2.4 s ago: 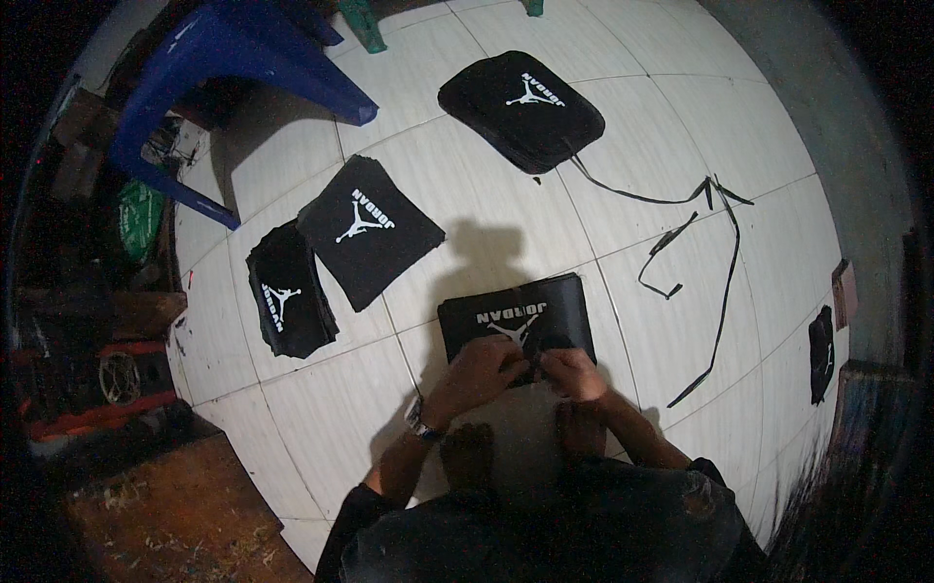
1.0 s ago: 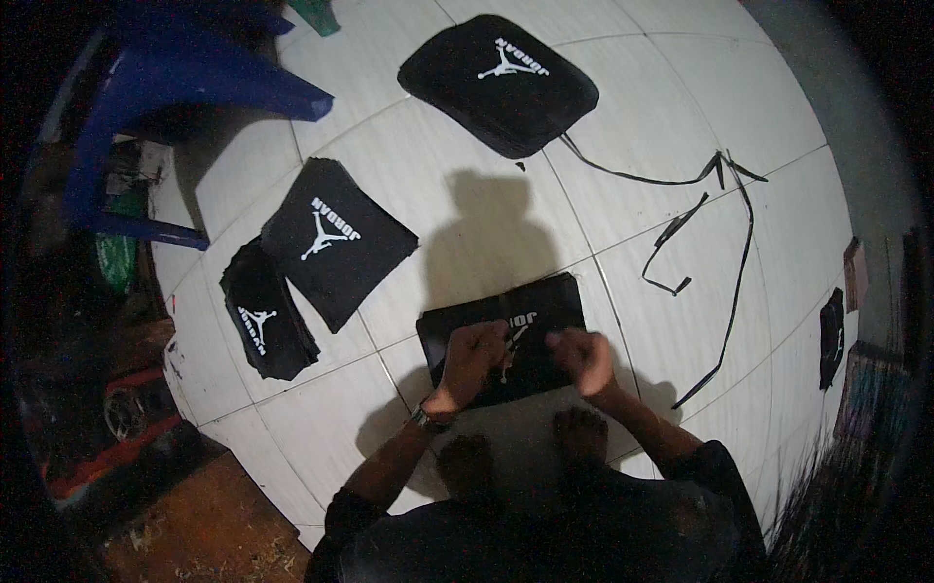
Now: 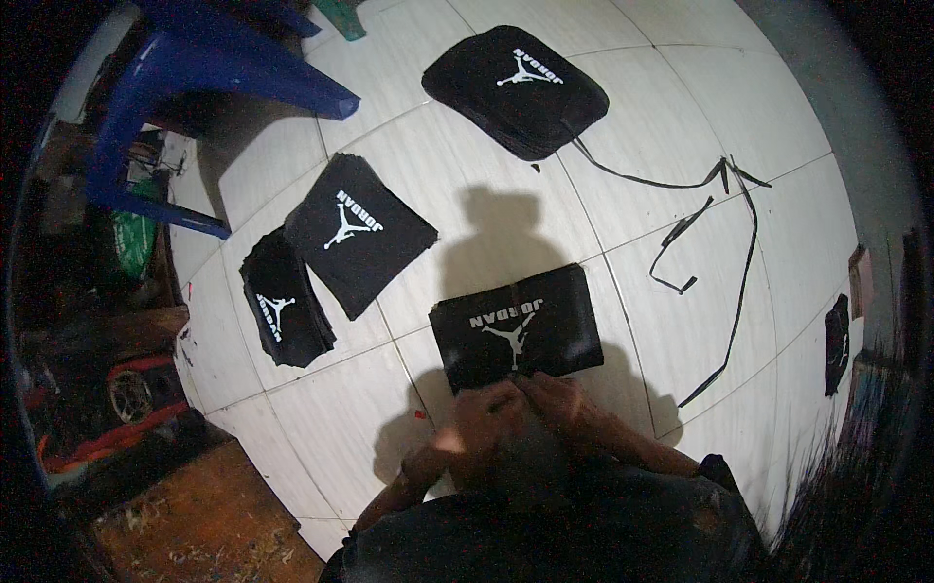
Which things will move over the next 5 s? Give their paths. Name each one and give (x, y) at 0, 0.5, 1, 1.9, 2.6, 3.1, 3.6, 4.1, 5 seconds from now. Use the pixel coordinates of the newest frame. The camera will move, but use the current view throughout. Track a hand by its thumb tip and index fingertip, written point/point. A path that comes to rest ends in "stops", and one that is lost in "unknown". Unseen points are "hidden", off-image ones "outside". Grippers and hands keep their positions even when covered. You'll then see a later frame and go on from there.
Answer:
black tie string with bow: (515, 376) (539, 386) (526, 348) (528, 388) (540, 369) (546, 378) (539, 367) (511, 367) (515, 355)
left hand: (516, 400)/(516, 403) (532, 370)/(533, 361) (456, 325)/(452, 320) (512, 383)/(514, 382) (512, 358)/(518, 349) (543, 367)/(549, 354) (532, 364)/(533, 357) (484, 349)/(480, 346) (483, 327)/(479, 327)
right hand: (537, 400)/(525, 380) (537, 369)/(537, 385) (591, 353)/(596, 350) (512, 387)/(507, 378) (536, 349)/(525, 362) (566, 353)/(560, 360) (564, 360)/(559, 361) (565, 358)/(570, 350) (572, 369)/(566, 356)

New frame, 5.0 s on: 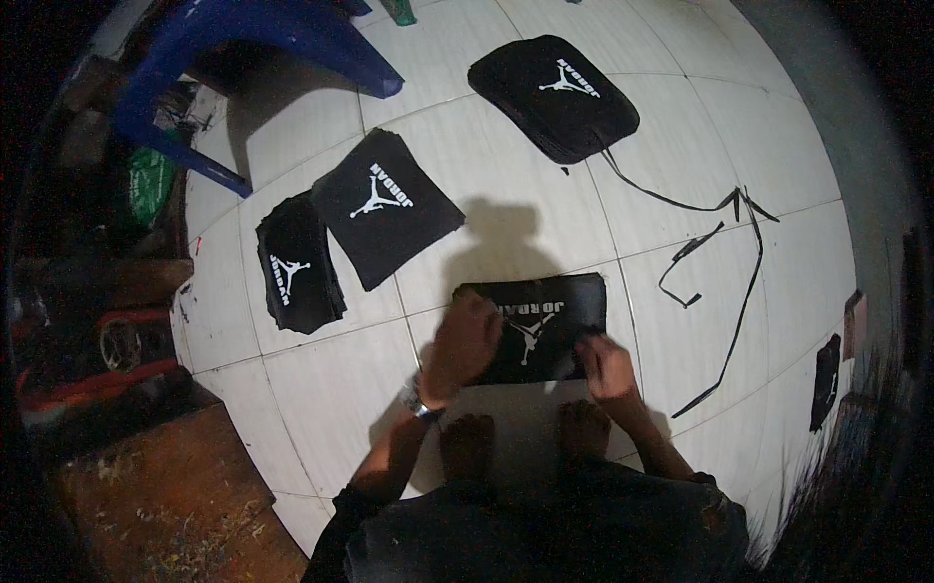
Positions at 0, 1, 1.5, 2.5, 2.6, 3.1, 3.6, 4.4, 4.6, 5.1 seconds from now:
neat stack of black Jordan fabric panels: (530, 331) (530, 331) (535, 328) (640, 239) stops
short black tie string: (668, 270) (668, 270) (668, 270) (609, 338) (572, 301) (366, 339) (468, 336) (508, 356) stops
black tie string with bow: (537, 332) (546, 328) (541, 333) (653, 243) stops
left hand: (497, 313)/(492, 313) (535, 335)/(535, 329) (465, 357)/(448, 333) (580, 359)/(584, 346) (559, 339)/(569, 347) (342, 316)/(370, 324) (402, 376)/(424, 390) (298, 281)/(296, 300) (305, 275)/(298, 292) (292, 266)/(303, 267)
right hand: (576, 366)/(571, 354) (550, 335)/(541, 328) (615, 316)/(626, 293) (636, 337)/(631, 339) (573, 350)/(570, 352) (528, 370)/(532, 374) (557, 257)/(534, 264) (595, 331)/(592, 332) (600, 331)/(598, 333) (589, 335)/(585, 333)

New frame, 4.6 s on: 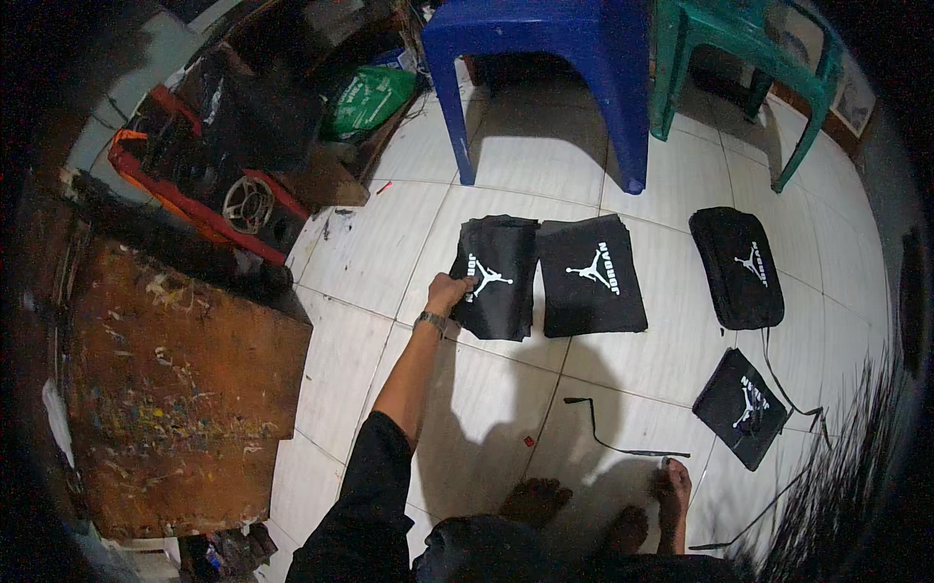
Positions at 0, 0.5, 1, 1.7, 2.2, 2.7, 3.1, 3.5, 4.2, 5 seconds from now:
uneven stack of black Jordan fabric panels: (495, 278) (502, 280) (577, 382) (674, 366) (633, 422) stops
short black tie string: (610, 447) (610, 447) (610, 447) (610, 447) (610, 447) (668, 450) (648, 438) (652, 443) (666, 450) (655, 443)
left hand: (472, 282)/(452, 291) (477, 270)/(482, 277) (523, 385)/(526, 369) (632, 383)/(639, 361) (582, 424)/(581, 400) (583, 397)/(581, 397) (617, 419)/(619, 413) (596, 398)/(599, 387) (590, 398)/(579, 403) (577, 399)/(571, 399)
right hand: (672, 464)/(667, 466) (672, 461)/(667, 459) (607, 372)/(607, 360) (673, 399)/(676, 383) (662, 453)/(665, 446) (680, 461)/(683, 458) (650, 457)/(643, 448) (661, 456)/(654, 446) (671, 455)/(666, 452) (666, 453)/(659, 446)

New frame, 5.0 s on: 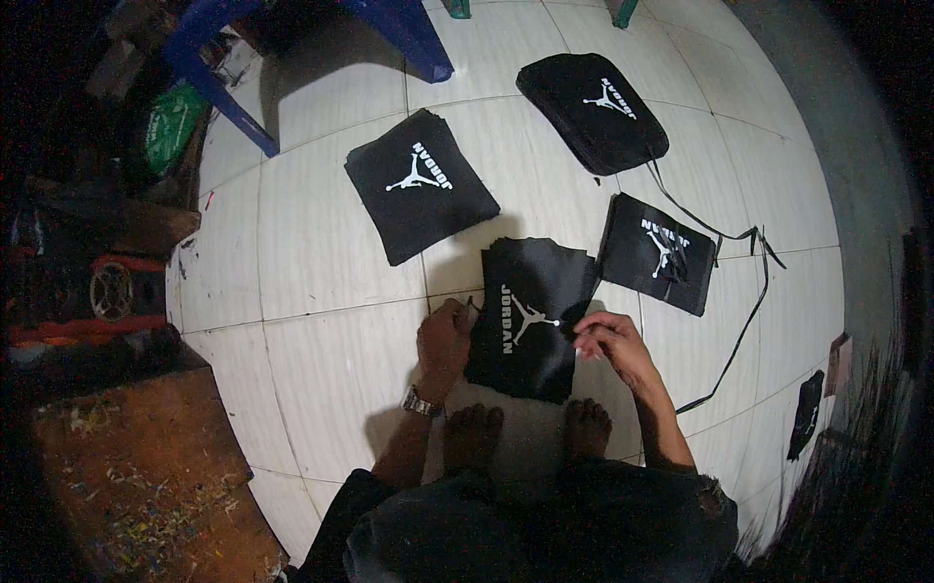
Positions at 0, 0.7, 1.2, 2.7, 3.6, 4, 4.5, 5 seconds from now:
short black tie string: (569, 326) (414, 361) (490, 339) (507, 357) (609, 343) (585, 330) (582, 320) (581, 300)
left hand: (464, 314)/(459, 315) (380, 352)/(383, 349) (465, 360)/(463, 354) (489, 384)/(487, 355) (573, 337)/(576, 321) (576, 337)/(579, 349) (568, 325)/(561, 320) (520, 297)/(526, 306)
right hand: (589, 331)/(577, 327) (435, 359)/(433, 352) (477, 360)/(471, 339) (506, 351)/(503, 350) (609, 327)/(601, 314) (600, 331)/(596, 315) (591, 332)/(590, 327) (629, 303)/(616, 301)

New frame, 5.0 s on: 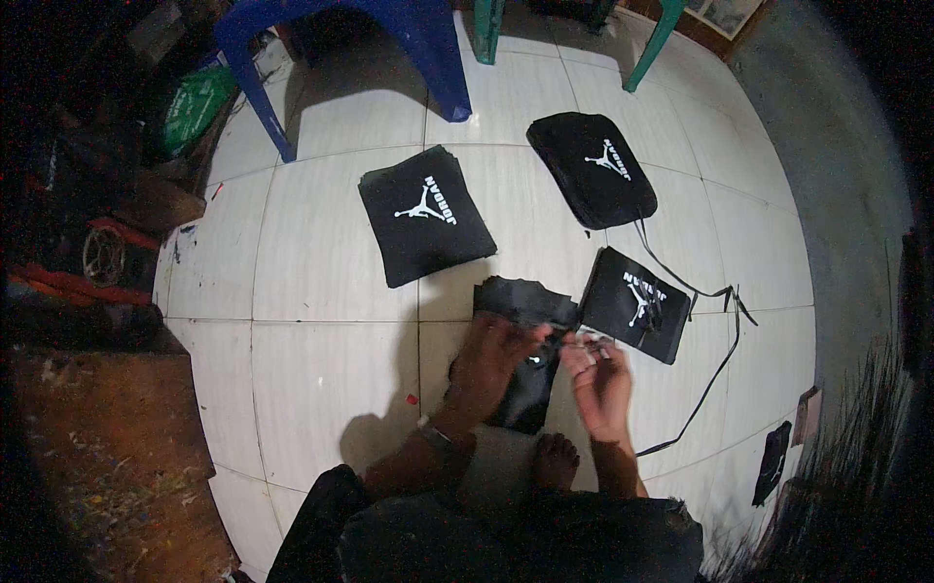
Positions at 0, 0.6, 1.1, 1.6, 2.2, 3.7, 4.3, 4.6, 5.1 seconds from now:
uneven stack of black Jordan fabric panels: (515, 350) (515, 350) (513, 353) (521, 309) (508, 394) (519, 380) stops
short black tie string: (562, 340) (530, 438) (620, 391) (620, 391) (620, 391) (508, 398) (503, 398) (504, 384) (520, 392)
left hand: (509, 329)/(514, 338) (394, 380)/(396, 376) (480, 339)/(468, 338) (499, 305)/(483, 276) (451, 369)/(448, 358) (509, 415)/(512, 421) (495, 413)/(503, 401) (474, 386)/(466, 386) (467, 395)/(457, 389)
right hand: (606, 345)/(594, 343) (622, 408)/(622, 402) (550, 365)/(550, 364) (546, 331)/(560, 318) (528, 415)/(536, 400) (518, 389)/(511, 389) (508, 393)/(508, 412) (517, 386)/(520, 391) (538, 396)/(535, 394)

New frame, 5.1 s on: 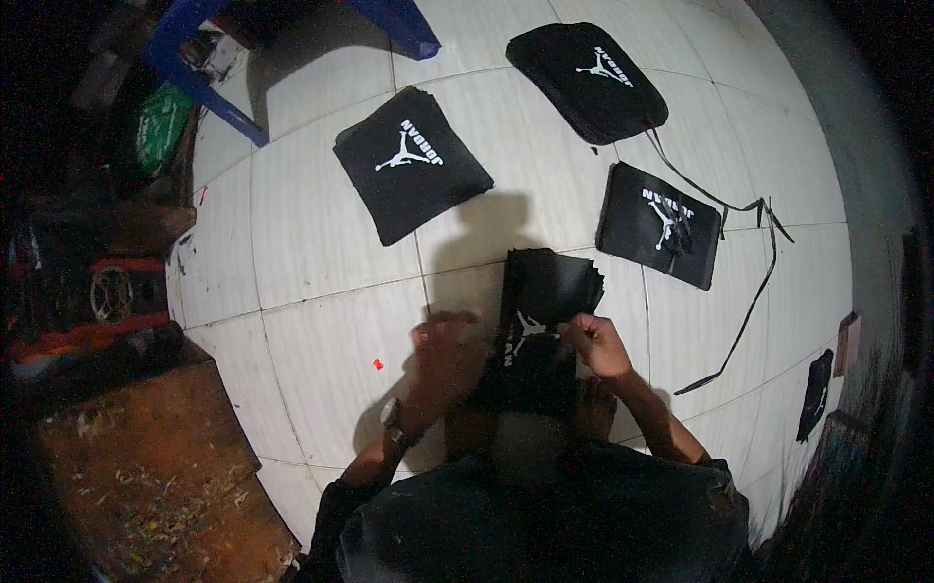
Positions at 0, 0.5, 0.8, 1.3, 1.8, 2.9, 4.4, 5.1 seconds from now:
uneven stack of black Jordan fabric panels: (540, 329) (540, 329) (540, 329) (540, 329) (540, 329) (691, 218) (664, 222) (664, 222)
short black tie string: (537, 343) (535, 352) (550, 350) (535, 322) (535, 322) (708, 201) (679, 205) (679, 205)
long black tie string: (754, 303) (754, 303) (754, 303) (754, 303) (754, 303) (754, 303) (491, 336) (577, 302)
left hand: (486, 347)/(475, 342) (516, 346)/(524, 355) (532, 359)/(539, 356) (505, 340)/(494, 299) (520, 306)/(518, 266) (442, 320)/(443, 250) (430, 313)/(436, 327) (557, 316)/(563, 302)
right hand: (565, 338)/(562, 336) (530, 365)/(526, 362) (542, 357)/(536, 366) (567, 343)/(572, 321) (536, 326)/(537, 292) (687, 266)/(695, 259) (547, 361)/(539, 363) (650, 302)/(638, 319)

